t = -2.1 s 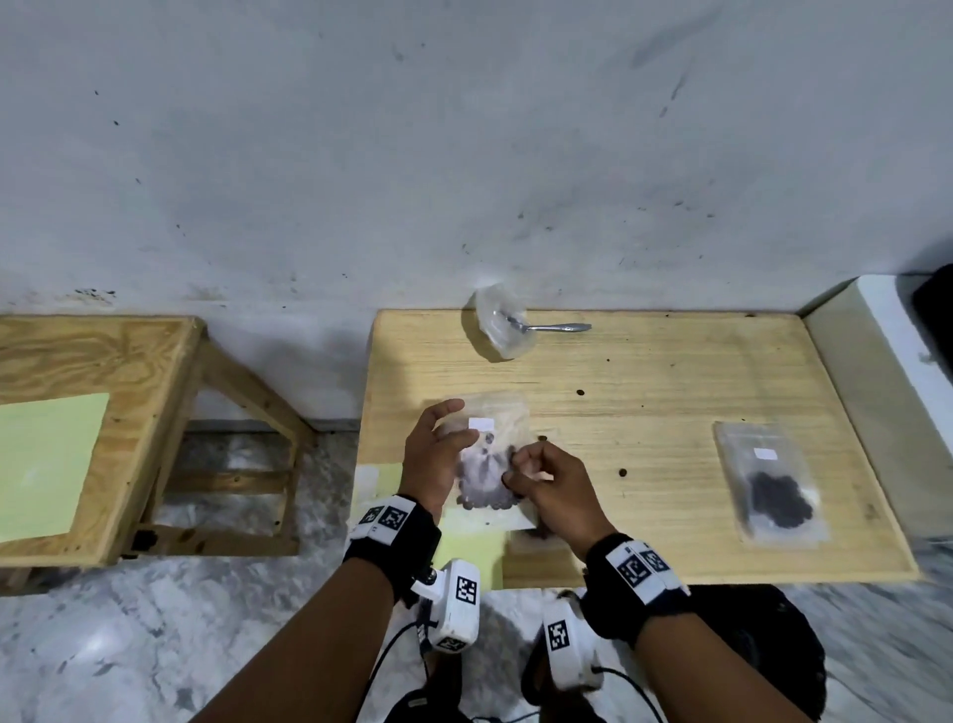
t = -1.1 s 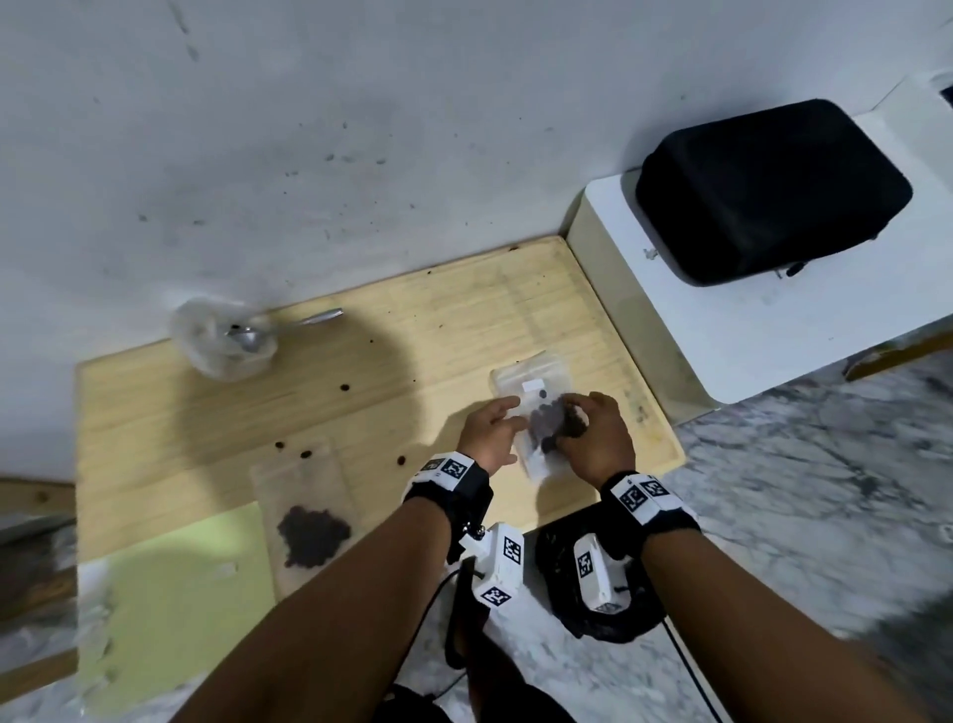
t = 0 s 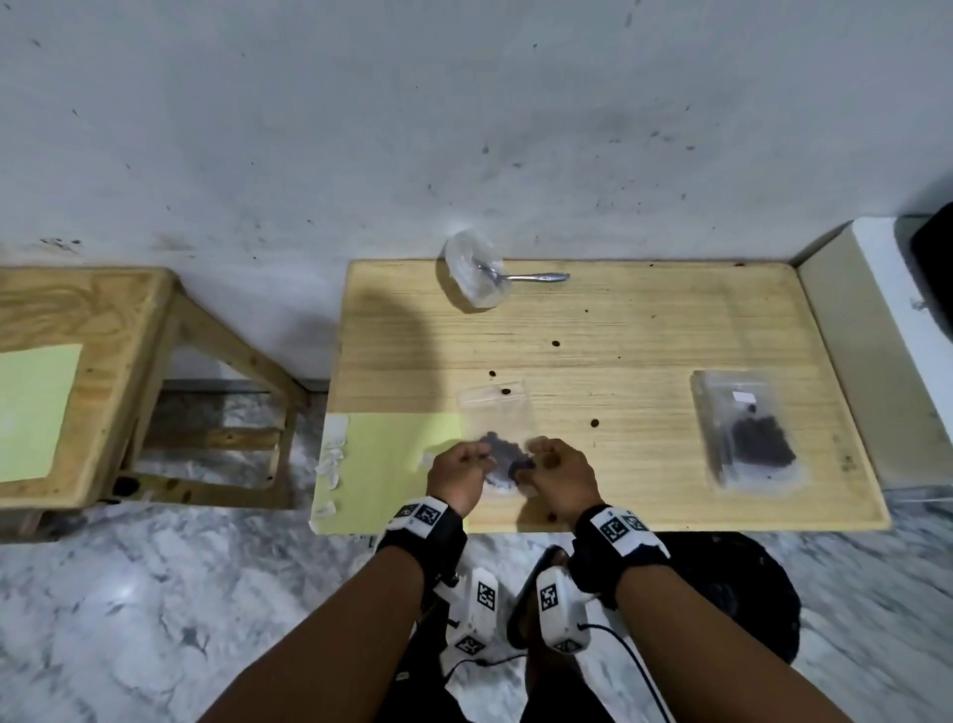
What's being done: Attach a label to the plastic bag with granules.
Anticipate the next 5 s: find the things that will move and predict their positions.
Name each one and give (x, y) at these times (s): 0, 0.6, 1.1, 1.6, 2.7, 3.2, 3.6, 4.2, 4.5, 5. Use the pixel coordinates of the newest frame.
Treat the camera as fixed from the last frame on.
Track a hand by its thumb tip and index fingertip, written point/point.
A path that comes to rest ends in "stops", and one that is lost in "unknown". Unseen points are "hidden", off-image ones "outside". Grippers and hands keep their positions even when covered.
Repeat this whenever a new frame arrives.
clear bag of dark granules: (500, 441) (388, 413) (311, 392) (350, 399) (399, 415) (411, 413) stops
small white label: (431, 459) (431, 459) (431, 459) (430, 461) (398, 380) (412, 383) stops
left hand: (489, 461)/(493, 450) (387, 435)/(379, 413) (323, 420)/(309, 396) (352, 428)/(341, 405) (387, 396)/(376, 372) (404, 419)/(397, 374) (395, 386)/(388, 379) (398, 389)/(387, 376) stops
right hand: (521, 473)/(525, 449) (443, 454)/(441, 423) (431, 457)/(430, 448) (432, 458)/(436, 460) (405, 380)/(407, 372) (418, 377)/(426, 364) (405, 384)/(451, 362) (413, 391)/(453, 362) (414, 387)/(426, 375) (412, 389)/(428, 376)

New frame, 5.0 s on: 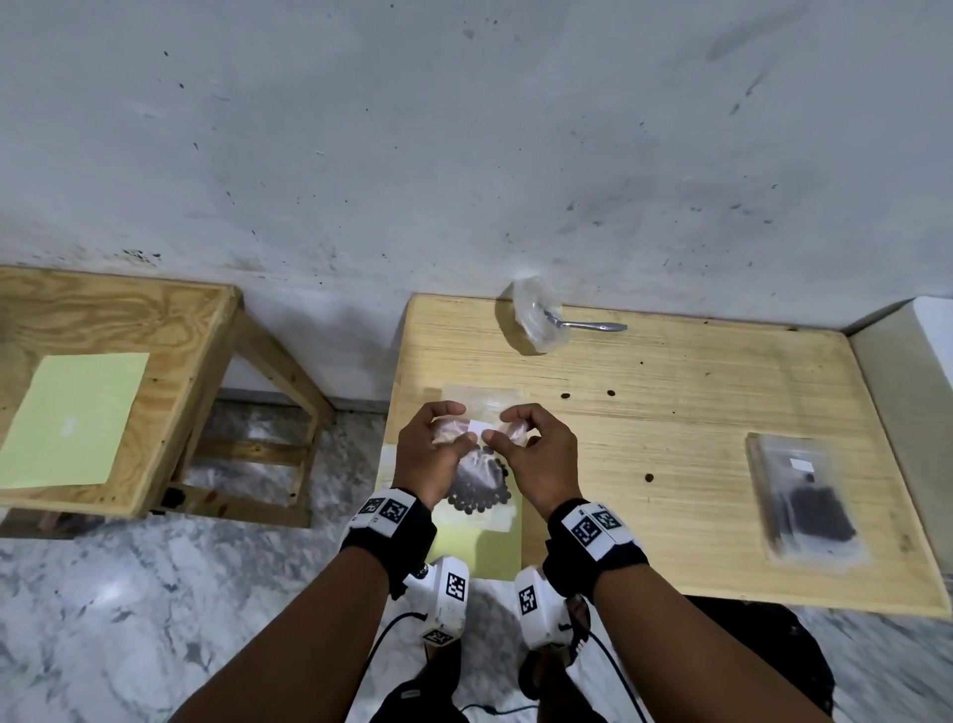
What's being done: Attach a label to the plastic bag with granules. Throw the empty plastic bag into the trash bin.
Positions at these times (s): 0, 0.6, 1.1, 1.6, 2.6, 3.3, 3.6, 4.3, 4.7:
clear bag of dark granules: (479, 459) (524, 445) (734, 487) (750, 495) (802, 497) stops
small white label: (479, 429) (528, 418) (789, 456) hidden hidden hidden hidden hidden (811, 466)
crumpled empty plastic bag: (538, 313) (538, 313) (538, 313) (538, 313) (550, 324) (560, 329) (560, 327) (538, 325) (549, 322)
metal spoon: (585, 325) (585, 325) (585, 325) (585, 325) (581, 324) (591, 325) (618, 321) (671, 352) (671, 346)
left hand: (472, 434)/(463, 412) (510, 451)/(509, 431) (768, 489)/(750, 466) (746, 445)/(751, 436) (543, 348)/(556, 306) (556, 345)/(548, 319) (556, 323)/(530, 333) (533, 335)/(517, 350) (554, 326)/(531, 343)
right hand: (484, 432)/(502, 421) (553, 472)/(559, 452) (813, 497)/(821, 492) (821, 466)/(829, 450) (605, 331)/(599, 326) (616, 332)/(607, 331) (650, 331)/(643, 328) (698, 367)/(689, 367) (657, 377)/(657, 374)

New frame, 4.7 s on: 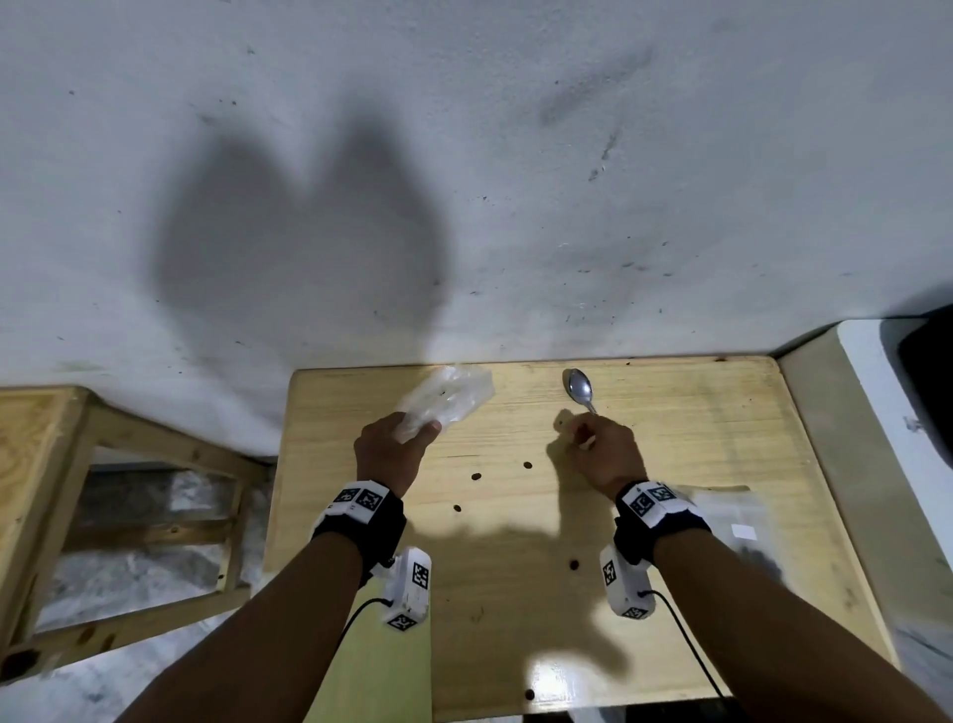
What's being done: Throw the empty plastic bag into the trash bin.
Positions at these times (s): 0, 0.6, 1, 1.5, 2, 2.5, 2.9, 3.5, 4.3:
crumpled empty plastic bag: (445, 398) (447, 413) (447, 421) (470, 443) (457, 474) (444, 513) (435, 520) (388, 467) (379, 422)
left hand: (440, 417)/(424, 428) (439, 436)/(417, 436) (437, 444)/(410, 438) (459, 469)/(430, 454) (448, 503)/(411, 490) (439, 547)/(408, 544) (427, 555)/(393, 545) (385, 497)/(359, 501) (368, 445)/(349, 448)
right hand: (574, 445)/(573, 442) (527, 474)/(526, 470) (574, 496)/(577, 495) (576, 571)/(586, 567) (581, 565)/(581, 582) (537, 675)/(552, 680) (524, 696)/(530, 687) (516, 536)/(519, 556) (481, 470)/(488, 477)

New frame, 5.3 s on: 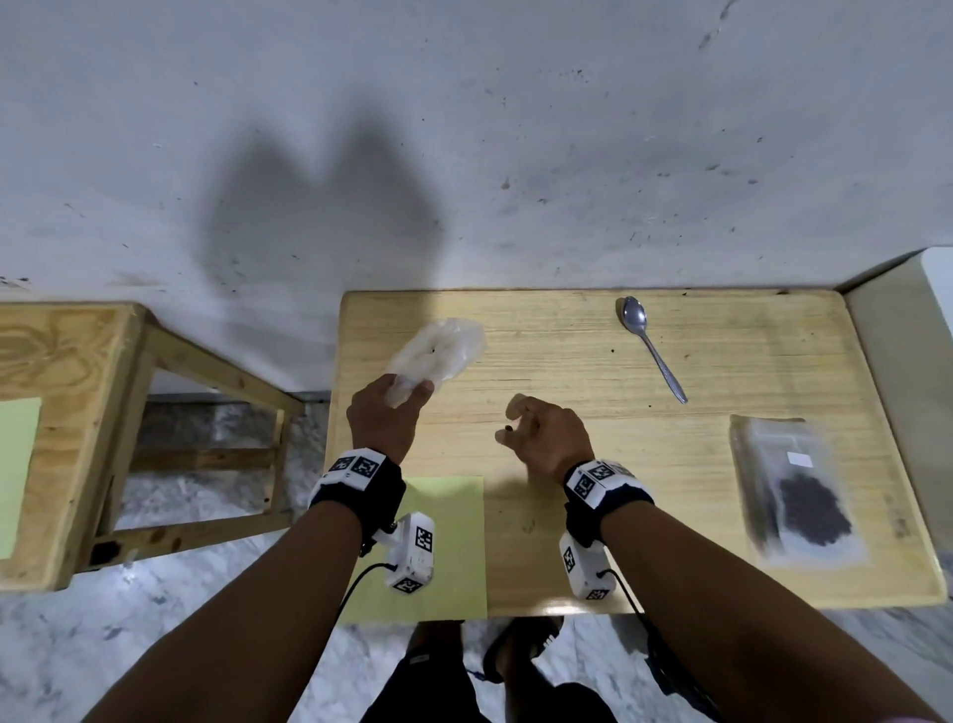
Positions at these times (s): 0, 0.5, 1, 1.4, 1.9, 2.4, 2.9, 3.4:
crumpled empty plastic bag: (436, 355) (438, 347) (519, 356) (718, 429) outside (924, 678) (870, 649) (886, 666)
left hand: (429, 380)/(401, 379) (430, 372)/(407, 371) (505, 377)/(481, 381) (683, 451)/(661, 436) outside/(929, 681) (925, 700)/(863, 639) (870, 670)/(822, 618) (886, 711)/(876, 660)
right hand: (501, 432)/(513, 424) (541, 407)/(538, 424) (618, 420)/(631, 460) (776, 524)/(780, 566) outside outside (854, 716)/(858, 706) outside

